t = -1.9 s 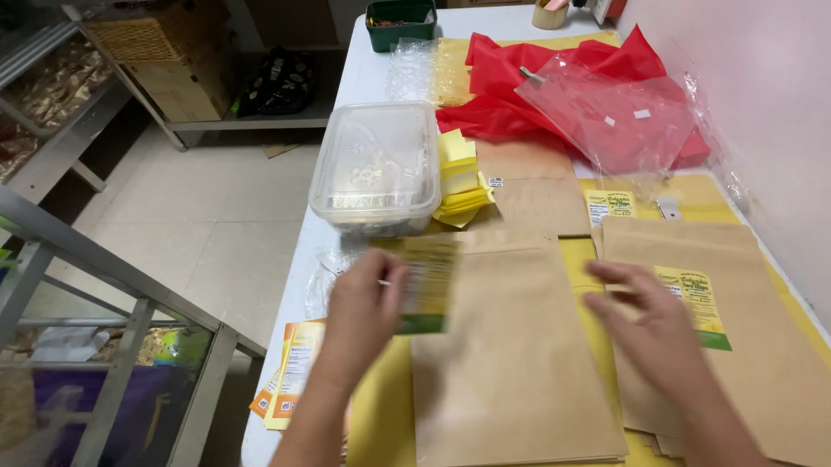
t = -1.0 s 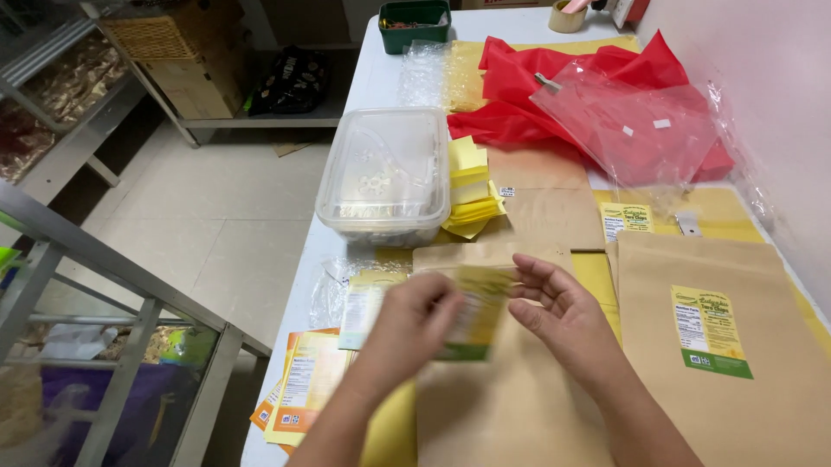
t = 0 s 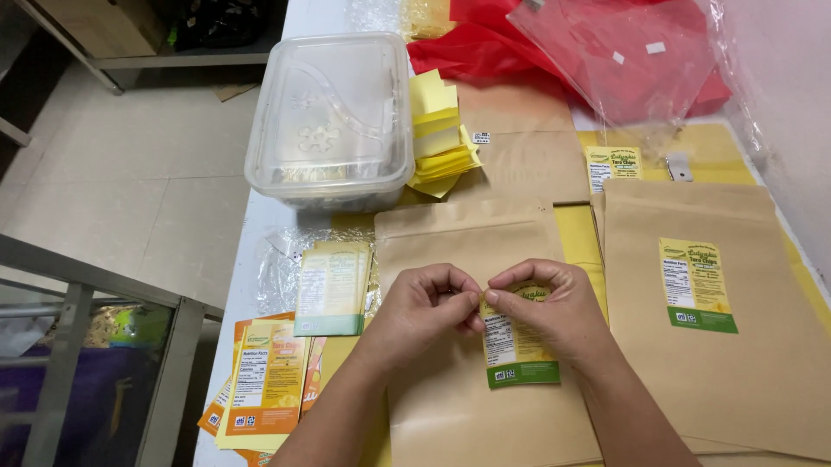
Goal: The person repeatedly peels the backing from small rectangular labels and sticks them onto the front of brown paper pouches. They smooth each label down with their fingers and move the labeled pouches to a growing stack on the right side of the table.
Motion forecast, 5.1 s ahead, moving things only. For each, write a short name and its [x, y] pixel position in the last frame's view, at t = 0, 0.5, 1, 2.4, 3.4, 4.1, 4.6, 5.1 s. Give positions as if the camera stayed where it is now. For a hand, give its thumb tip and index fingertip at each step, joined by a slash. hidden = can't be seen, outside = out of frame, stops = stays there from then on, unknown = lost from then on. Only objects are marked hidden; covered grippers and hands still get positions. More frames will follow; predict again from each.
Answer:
left hand: [474, 299]/[480, 299] [479, 303]/[481, 302] [480, 304]/[477, 305] [474, 311]/[481, 315] stops

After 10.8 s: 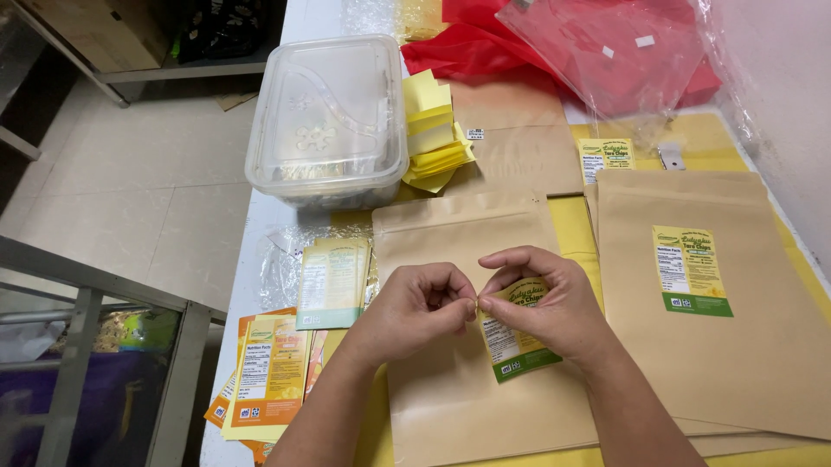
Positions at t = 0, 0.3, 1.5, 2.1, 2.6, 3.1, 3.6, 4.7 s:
yellow and green label: [518, 333] [517, 333] [515, 327] [516, 328] [517, 331] [519, 335] [519, 334] [494, 301]
left hand: [471, 310]/[475, 311] [471, 309]/[475, 309] [471, 303]/[471, 304] [469, 301]/[470, 306] [471, 299]/[472, 308] [473, 300]/[476, 312] [474, 298]/[475, 308] [461, 291]/[465, 301]
right hand: [480, 312]/[482, 267] [480, 311]/[483, 268] [479, 299]/[481, 265] [479, 300]/[480, 263] [479, 302]/[483, 261] [480, 308]/[485, 262] [481, 305]/[488, 259] [480, 288]/[501, 244]

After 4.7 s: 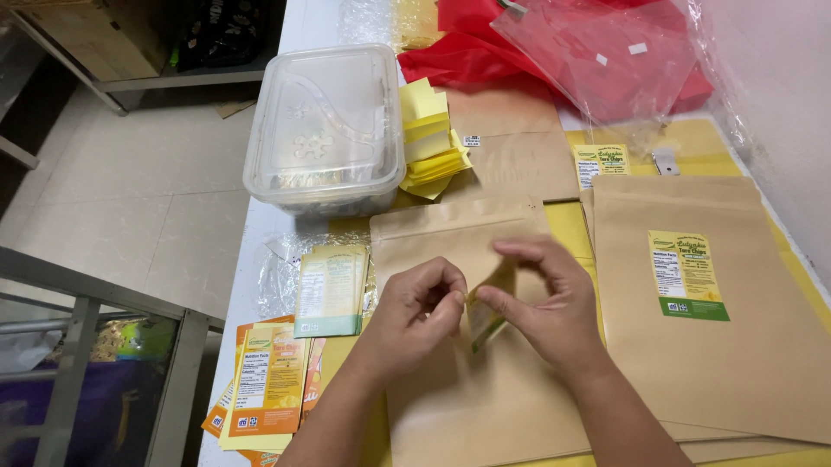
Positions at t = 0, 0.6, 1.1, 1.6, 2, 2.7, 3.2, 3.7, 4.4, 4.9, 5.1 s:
yellow and green label: [490, 306] [475, 299] [467, 299] [466, 300] [467, 301] [470, 310] [470, 307] [469, 290] [472, 277] [479, 280] [488, 255]
yellow label backing paper: hidden hidden hidden hidden hidden hidden hidden hidden [463, 271] [455, 247] [460, 242]
left hand: [457, 297]/[462, 306] [474, 297]/[473, 310] [473, 300]/[471, 296] [462, 295]/[467, 296] [467, 299]/[471, 298] [463, 299]/[468, 302] [467, 298]/[469, 300] [462, 290]/[459, 301] [454, 280]/[454, 285] [463, 276]/[460, 287] [441, 263]/[441, 266]
right hand: [476, 293]/[497, 249] [482, 285]/[487, 289] [473, 294]/[472, 284] [470, 300]/[471, 288] [472, 297]/[470, 288] [470, 296]/[470, 290] [472, 295]/[471, 291] [473, 300]/[469, 292] [485, 280]/[481, 279] [495, 268]/[483, 264] [505, 257]/[493, 255]

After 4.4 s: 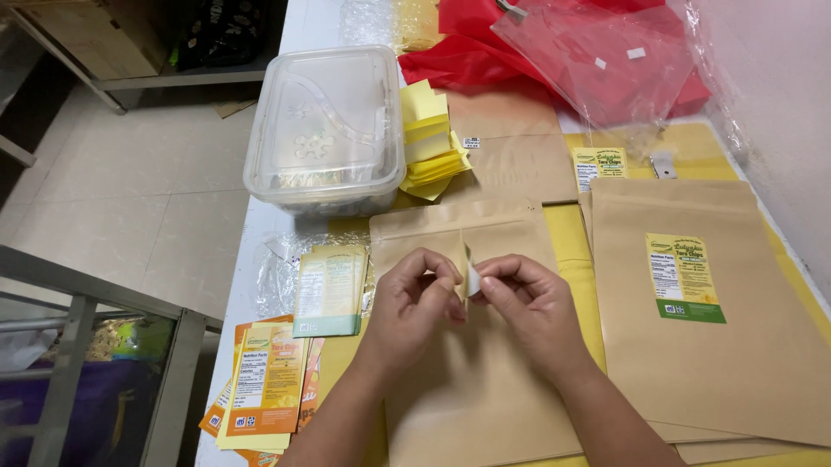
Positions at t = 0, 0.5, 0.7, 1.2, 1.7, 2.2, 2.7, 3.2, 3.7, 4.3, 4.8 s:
yellow and green label: [470, 279] [477, 281] [486, 256] [496, 249] [481, 301] [469, 311] [465, 295] stops
yellow label backing paper: [461, 272] [453, 248] [458, 243] [461, 222] hidden hidden hidden hidden hidden hidden hidden
left hand: [452, 282]/[452, 286] [462, 278]/[458, 289] [439, 264]/[439, 267] [470, 288]/[464, 245] [441, 300]/[444, 309] [445, 305]/[442, 293] [435, 294]/[428, 285] [437, 292]/[437, 285] [436, 293]/[438, 288] [426, 300]/[433, 267] [404, 312]/[418, 286]
right hand: [483, 282]/[479, 280] [493, 270]/[481, 265] [503, 259]/[491, 256] [514, 242]/[487, 225] [485, 302]/[485, 279] [474, 303]/[477, 294] [482, 283]/[496, 264] [482, 288]/[483, 279] [482, 288]/[479, 279] [481, 287]/[475, 264] [471, 278]/[470, 261]

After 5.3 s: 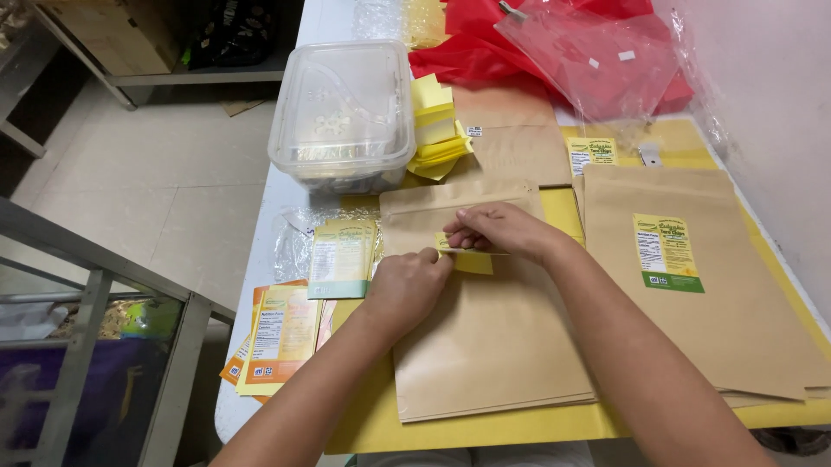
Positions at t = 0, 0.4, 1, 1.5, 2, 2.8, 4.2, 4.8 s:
yellow and green label: [458, 248] [466, 272] [465, 269] [472, 270] [469, 269] [659, 242] stops
yellow label backing paper: [470, 263] [486, 433] [450, 61] [431, 92] stops
brown paper pouch: [478, 297] [478, 297] [478, 297] [478, 297] [482, 295] [677, 274] [655, 248] [655, 248]
yellow and green label: [339, 263] [339, 263] [339, 263] [339, 263] [339, 263] [343, 253] [495, 265] [493, 265]
left hand: [436, 275]/[439, 274] [456, 393]/[470, 403] [421, 92]/[439, 82] [396, 236]/[393, 243] [405, 283]/[381, 259] [330, 255]/[310, 237] [460, 257]/[465, 258] [461, 259]/[464, 260]
right hand: [458, 211]/[447, 232] [452, 247]/[446, 232] [469, 305]/[467, 262] [517, 281]/[549, 236] [515, 285]/[548, 235] [728, 250]/[740, 219] [465, 258]/[470, 252] [468, 259]/[471, 251]

